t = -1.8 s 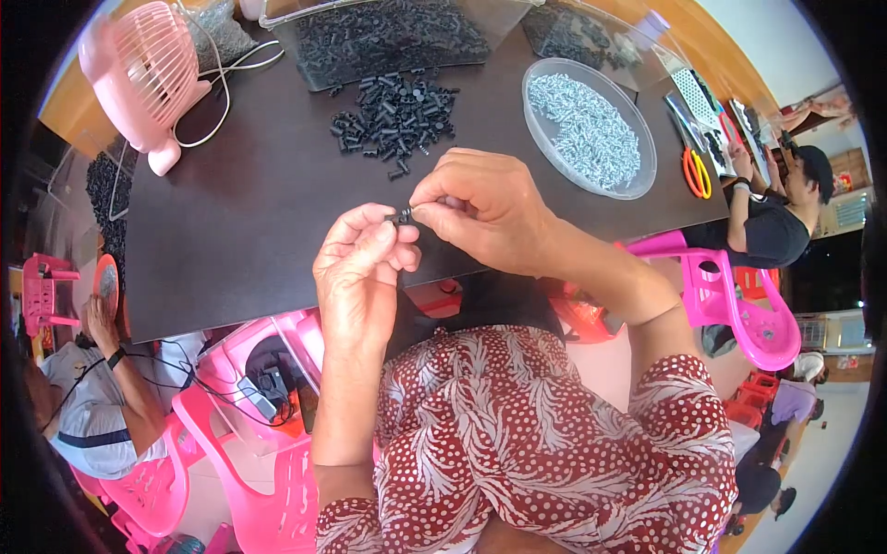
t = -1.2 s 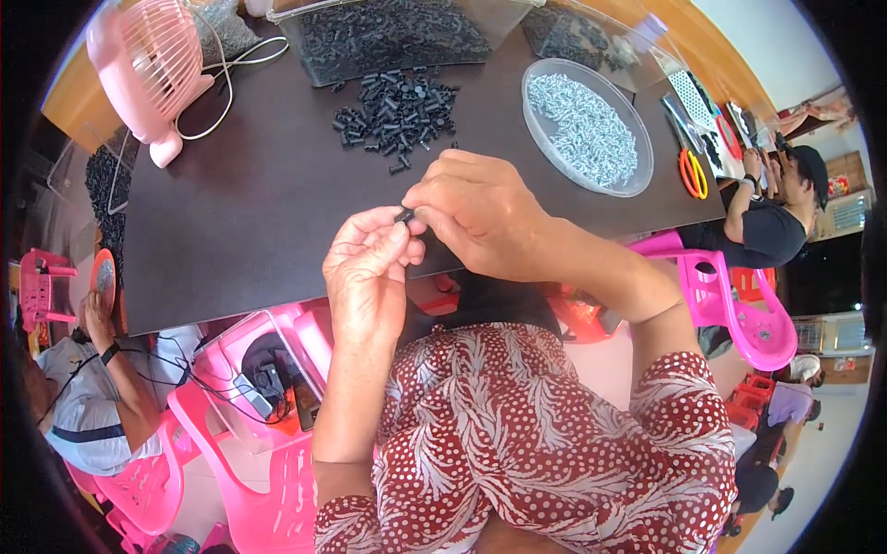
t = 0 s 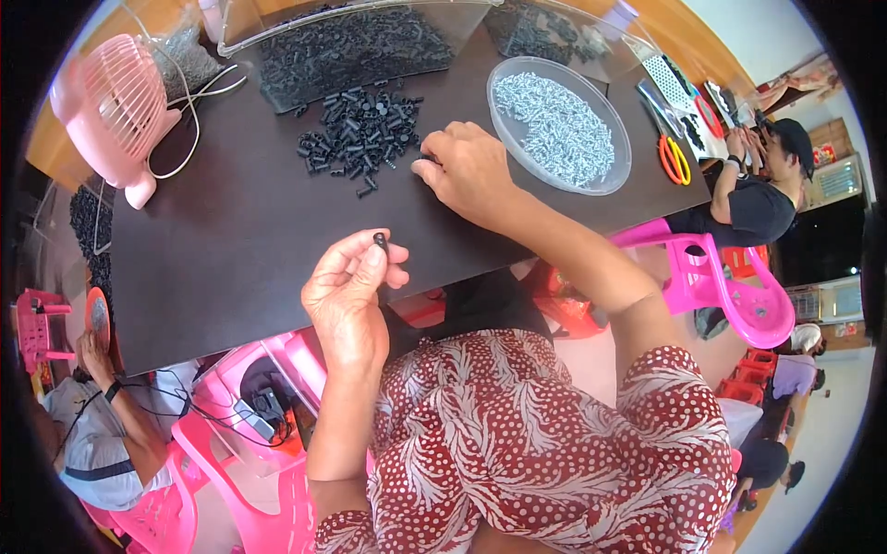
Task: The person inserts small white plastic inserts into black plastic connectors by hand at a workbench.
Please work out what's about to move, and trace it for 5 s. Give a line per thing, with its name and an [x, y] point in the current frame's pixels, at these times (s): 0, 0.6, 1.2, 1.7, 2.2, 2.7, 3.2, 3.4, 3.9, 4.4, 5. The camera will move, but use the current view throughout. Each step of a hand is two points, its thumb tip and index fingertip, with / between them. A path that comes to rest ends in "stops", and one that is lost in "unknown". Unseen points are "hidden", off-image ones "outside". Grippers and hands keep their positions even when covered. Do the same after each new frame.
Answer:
black plastic connector body: [380, 241] [382, 239] [387, 246] [394, 257] [388, 259] [382, 252] [383, 254] [382, 255] stops
small black plastic cap: [423, 158] [396, 217] [388, 234] [393, 243] [385, 242] [380, 237] stops
left hand: [378, 247]/[380, 232] [379, 245]/[380, 231] [382, 252]/[379, 234] [378, 249]/[385, 243] [371, 245]/[382, 244] [365, 244]/[377, 242] [366, 243]/[380, 240] [364, 244]/[379, 241] [366, 247]/[380, 243] [368, 250]/[384, 249] [370, 263]/[390, 248]
right hand: [425, 164]/[434, 158] [413, 214]/[400, 201] [401, 234]/[391, 221] [408, 240]/[385, 235] [400, 234]/[394, 229] [392, 232]/[387, 222] [390, 231]/[388, 223] [390, 232]/[387, 223] [391, 244]/[396, 229] [384, 275]/[380, 233] [392, 263]/[380, 228]

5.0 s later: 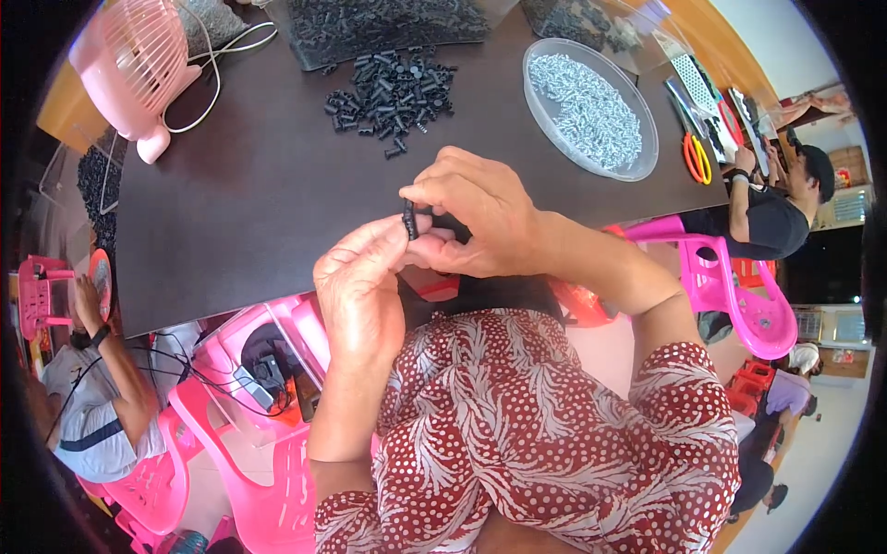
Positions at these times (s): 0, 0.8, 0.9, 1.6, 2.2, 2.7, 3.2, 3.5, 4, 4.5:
left hand: [396, 227]/[418, 214] [395, 232]/[412, 228] [395, 232]/[413, 229] [388, 229]/[407, 215] [365, 199]/[366, 180] [362, 188]/[361, 172] [374, 189]/[369, 176] [399, 190]/[398, 177] [402, 186]/[399, 177] [402, 199]/[389, 186]
right hand: [418, 231]/[411, 191] [413, 245]/[415, 212] [411, 242]/[412, 212] [410, 234]/[419, 207] outside [547, 3]/outside [445, 117]/[439, 108] [440, 130]/[447, 118] [427, 190]/[435, 173] [427, 218]/[425, 195]

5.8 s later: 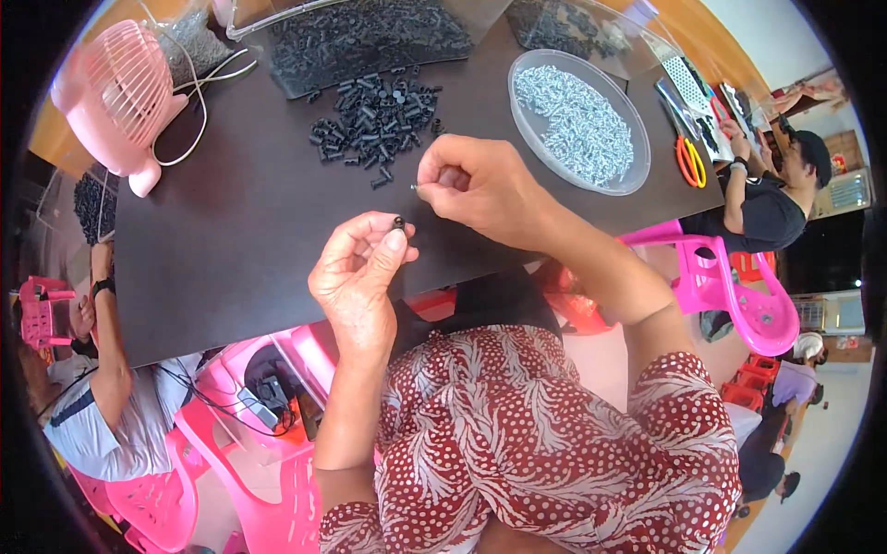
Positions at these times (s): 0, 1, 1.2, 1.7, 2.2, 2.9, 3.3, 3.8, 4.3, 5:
black plastic connector body: [398, 223] [387, 232] [365, 226] [368, 228] [384, 223] [389, 232] [393, 237] [402, 239] [395, 253] [393, 263]
small silvery-white insert: [416, 187] [387, 232] [364, 226] [363, 229] hidden hidden hidden hidden hidden hidden
small black plastic cap: [378, 183] [378, 183] [378, 185] [378, 192] [378, 198] [387, 222] [392, 225] [400, 232] [390, 238] [390, 250]
left hand: [398, 231]/[390, 218] [386, 240]/[382, 223] [368, 235]/[362, 220] [370, 236]/[364, 221] [382, 230]/[376, 212] [386, 240]/[380, 222] [386, 242]/[385, 226] [388, 240]/[391, 227] [380, 238]/[383, 233] [374, 256]/[398, 249]
right hand: [429, 192]/[431, 183] [410, 213]/[405, 200] [398, 191]/[381, 176] [385, 188]/[374, 178] [390, 195]/[381, 188] [399, 215]/[396, 209] [406, 222]/[399, 216] [417, 225]/[408, 220] [403, 264]/[391, 224] [396, 262]/[387, 231]

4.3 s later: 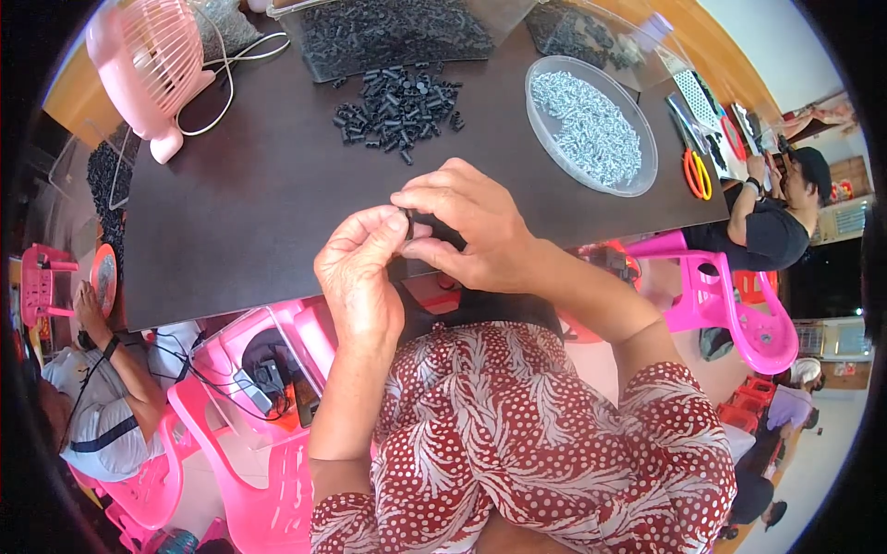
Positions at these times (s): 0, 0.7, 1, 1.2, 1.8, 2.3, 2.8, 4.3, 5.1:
small black plastic cap: [406, 215] [405, 226] [407, 227] [413, 231] [412, 219] [416, 223] hidden hidden hidden
left hand: [396, 215]/[399, 211] [389, 230]/[412, 227] [387, 231]/[405, 232] [395, 234]/[413, 237] [400, 223]/[413, 221] [403, 225]/[413, 226] [399, 214]/[412, 212] [397, 199]/[392, 188] [397, 180]/[404, 170]
right hand: [416, 243]/[408, 200] [409, 240]/[404, 207] [409, 241]/[406, 213] [416, 238]/[417, 220] [415, 253]/[410, 204] [416, 248]/[415, 207] [485, 138]/[498, 99] [421, 145]/[413, 134] [429, 170]/[418, 157]

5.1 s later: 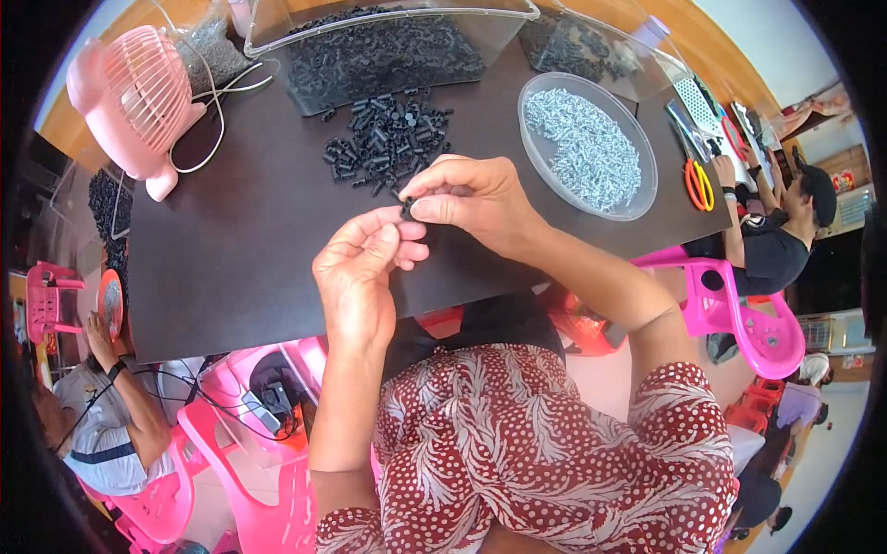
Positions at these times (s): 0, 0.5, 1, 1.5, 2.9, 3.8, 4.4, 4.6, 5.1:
black plastic connector body: [407, 209] [417, 225] [417, 230] [412, 241] [430, 243] [423, 256] [397, 254] stops
small black plastic cap: [395, 194] [395, 194] [395, 194] [395, 194] [395, 194] [395, 194] [396, 199] [404, 226] [399, 235]
left hand: [389, 221]/[396, 209] [390, 230]/[408, 227] [403, 235]/[410, 228] [408, 246]/[409, 235] [426, 254]/[423, 237] [417, 263]/[413, 247] [396, 263]/[391, 248] stops
right hand: [420, 209]/[409, 196] [426, 222]/[414, 213] [428, 228]/[415, 219] [516, 177]/[516, 166] [452, 240]/[456, 229] [440, 248]/[432, 238] [404, 203]/[398, 190] [413, 225]/[398, 215] [413, 232]/[401, 222]

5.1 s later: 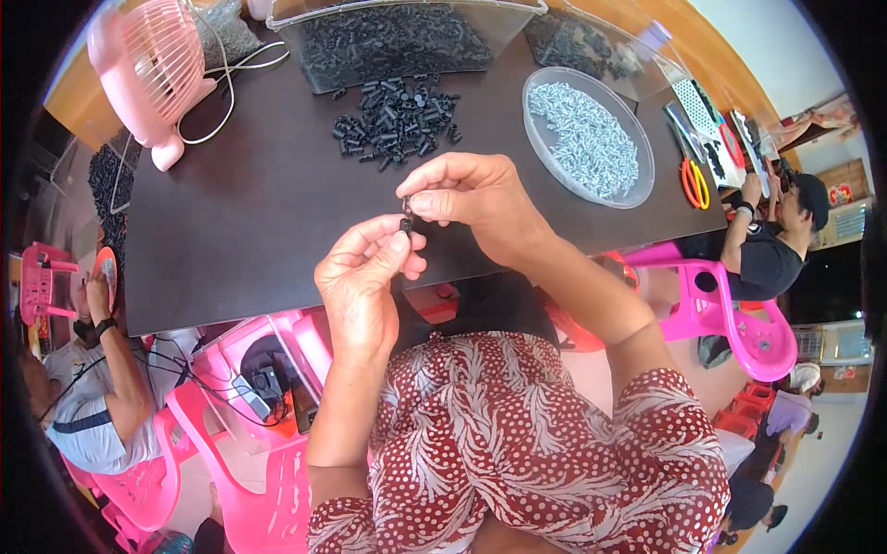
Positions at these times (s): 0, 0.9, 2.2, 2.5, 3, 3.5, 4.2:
black plastic connector body: [406, 224] [411, 230] [404, 243] [403, 239] [407, 247] [407, 257] [415, 243]
small black plastic cap: [406, 205] [407, 214] [402, 231] [401, 225] [403, 232] [406, 245] [414, 231]
left hand: [403, 235]/[401, 219] [393, 227]/[405, 220] [383, 228]/[403, 233] [383, 227]/[411, 231] [387, 238]/[412, 240] [393, 246]/[409, 247] [393, 242]/[410, 230]
right hand: [419, 204]/[408, 194] [416, 208]/[410, 204] [402, 260]/[398, 215] [405, 255]/[397, 214] [407, 263]/[398, 222] [404, 268]/[401, 230] [415, 259]/[412, 221]

